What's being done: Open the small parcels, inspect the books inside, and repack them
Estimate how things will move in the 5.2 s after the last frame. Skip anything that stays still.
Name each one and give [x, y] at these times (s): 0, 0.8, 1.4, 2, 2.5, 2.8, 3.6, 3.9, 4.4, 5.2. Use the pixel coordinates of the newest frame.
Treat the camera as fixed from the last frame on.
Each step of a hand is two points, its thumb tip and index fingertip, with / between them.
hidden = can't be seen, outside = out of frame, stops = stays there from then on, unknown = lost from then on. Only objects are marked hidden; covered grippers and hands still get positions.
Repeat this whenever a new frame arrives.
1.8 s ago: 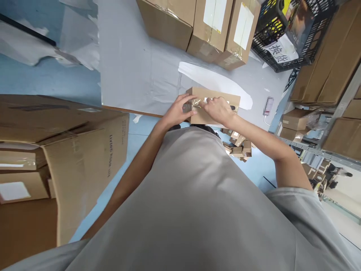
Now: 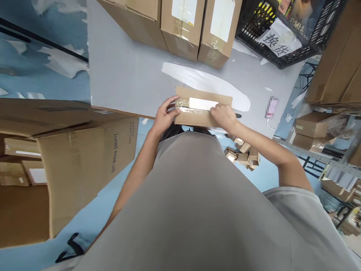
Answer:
small taped cardboard parcel: [202, 108] [202, 109] [185, 107] [180, 105] [194, 100] [187, 95] [189, 96] [188, 95] [188, 97] [191, 99]
yellow and black utility knife: [215, 113] [246, 117] [234, 119] [217, 117] [218, 106] [217, 108] [167, 100] [166, 101] [168, 107] [168, 124]
left hand: [182, 109]/[179, 97] [182, 109]/[178, 97] [157, 102]/[153, 92] [155, 106]/[155, 83] [178, 100]/[172, 76] [162, 80]/[162, 60] [168, 79]/[171, 74] [168, 79]/[171, 75] stops

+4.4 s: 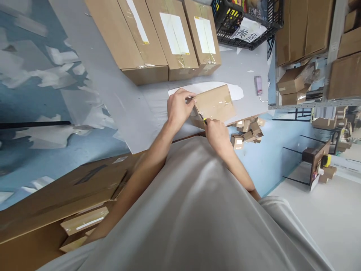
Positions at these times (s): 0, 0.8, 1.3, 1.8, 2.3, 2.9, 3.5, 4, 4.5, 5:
small taped cardboard parcel: [213, 106] [214, 107] [218, 105] [212, 102] [211, 104] [211, 104] [210, 104] [213, 103] [190, 114] [198, 110]
yellow and black utility knife: [205, 120] [210, 131] [242, 109] [233, 104] [231, 104] [230, 104] [231, 106] [242, 107] [218, 108] [226, 105]
left hand: [195, 100]/[197, 97] [193, 101]/[195, 97] [209, 98]/[209, 93] [225, 99]/[223, 98] [224, 100]/[222, 98] [228, 100]/[225, 97] [228, 100]/[226, 98] [225, 100]/[221, 97] [183, 114]/[158, 108] [172, 113]/[166, 113]
right hand: [206, 123]/[203, 124] [214, 134]/[212, 135] [241, 109]/[238, 109] [233, 105]/[229, 106] [232, 106]/[227, 106] [231, 107]/[227, 104] [235, 111]/[230, 112] [240, 108]/[238, 110] [214, 103]/[214, 105] [221, 100]/[223, 107]

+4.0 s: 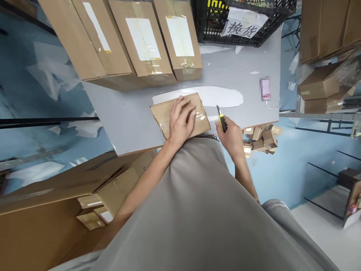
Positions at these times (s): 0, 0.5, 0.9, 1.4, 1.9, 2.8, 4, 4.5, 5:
small taped cardboard parcel: [180, 116] [163, 125] [173, 120] [182, 113] [181, 115] [180, 115] [179, 115] [176, 114] [184, 121]
yellow and black utility knife: [222, 121] [206, 117] [208, 116] [215, 107] [168, 119] [182, 116] [218, 115] [212, 111] [206, 116]
left hand: [195, 113]/[195, 108] [144, 127]/[119, 119] [138, 124]/[141, 122] [152, 119]/[155, 114] [162, 124]/[161, 113] [160, 123]/[160, 112] [153, 118]/[150, 114] [148, 123]/[142, 116] unknown
right hand: [218, 122]/[217, 124] [201, 111]/[201, 114] [200, 110]/[206, 117] [211, 107]/[212, 110] [162, 122]/[169, 119] [172, 118]/[175, 119] [214, 108]/[214, 114] [209, 103]/[207, 110] [201, 115]/[201, 114]

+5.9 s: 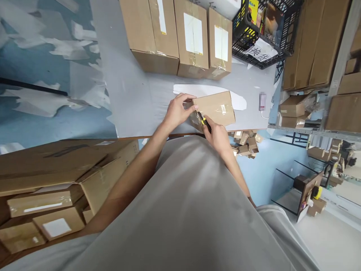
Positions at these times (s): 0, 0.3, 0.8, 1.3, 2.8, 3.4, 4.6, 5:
small taped cardboard parcel: [213, 111] [213, 112] [214, 111] [216, 112] [205, 110] [204, 111] [209, 112] [211, 112]
yellow and black utility knife: [205, 121] [199, 123] [194, 123] [201, 125] [258, 111] [264, 109] [255, 111] [241, 113]
left hand: [197, 107]/[196, 100] [197, 107]/[197, 100] [199, 106]/[198, 101] [201, 107]/[200, 103] [230, 111]/[225, 102] [228, 111]/[225, 103] [229, 110]/[223, 102] [186, 116]/[178, 112]
right hand: [205, 125]/[204, 116] [204, 126]/[203, 116] [205, 127]/[203, 119] [208, 131]/[205, 128] [229, 119]/[228, 122] [231, 114]/[226, 112] [240, 114]/[239, 110] [236, 116]/[238, 111]

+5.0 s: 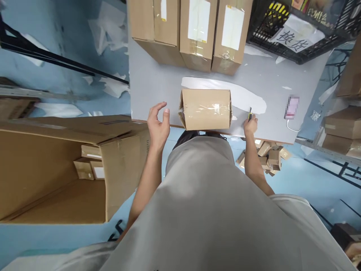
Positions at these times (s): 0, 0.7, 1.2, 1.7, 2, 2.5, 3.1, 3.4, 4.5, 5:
small taped cardboard parcel: [205, 109] [216, 106] [221, 105] [198, 100] [196, 102] [195, 102] [199, 101] [194, 101] stops
white foam wrapping sheet: hidden hidden hidden [192, 101] [192, 101] [192, 101] [192, 101] [192, 101] [205, 106] [185, 104]
left hand: [168, 108]/[167, 103] [185, 106]/[186, 109] [194, 99]/[196, 102] [176, 107]/[167, 88] [176, 115]/[162, 92] [183, 125]/[173, 102] [184, 115]/[185, 103] [180, 116]/[172, 94] [200, 115]/[200, 112] [200, 115]/[198, 113]
right hand: [248, 120]/[253, 115] [223, 109]/[229, 95] [250, 110]/[251, 105] [226, 102]/[224, 99] [227, 92]/[228, 88] [219, 68]/[218, 74] [219, 93]/[218, 83] [206, 105]/[216, 84] [217, 107]/[210, 103] unknown

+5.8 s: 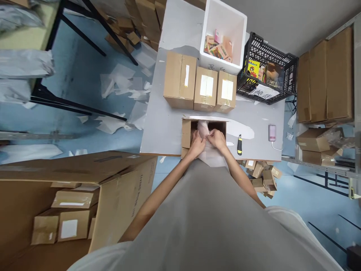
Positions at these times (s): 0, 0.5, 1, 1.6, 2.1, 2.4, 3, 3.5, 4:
small peach-colored book: [204, 135] [213, 132] [205, 131] [184, 131] [190, 130] [195, 127] [221, 126] [217, 123] [219, 129]
white foam wrapping sheet: [209, 148] [227, 154] [234, 145] [219, 127] [207, 127] [214, 136] stops
left hand: [204, 138]/[200, 129] [204, 127]/[204, 129] [199, 127]/[196, 130] [177, 128]/[175, 132] [182, 125]/[179, 130] [190, 122]/[186, 126] [217, 128]/[214, 126] [214, 127]/[211, 129] [209, 128]/[216, 127]
right hand: [207, 136]/[208, 136] [221, 136]/[223, 138] [231, 130]/[232, 134] [215, 132]/[212, 131] [201, 138]/[200, 136] [210, 127]/[208, 121] [234, 119]/[222, 121] [226, 129]/[227, 114] [226, 131]/[224, 122]

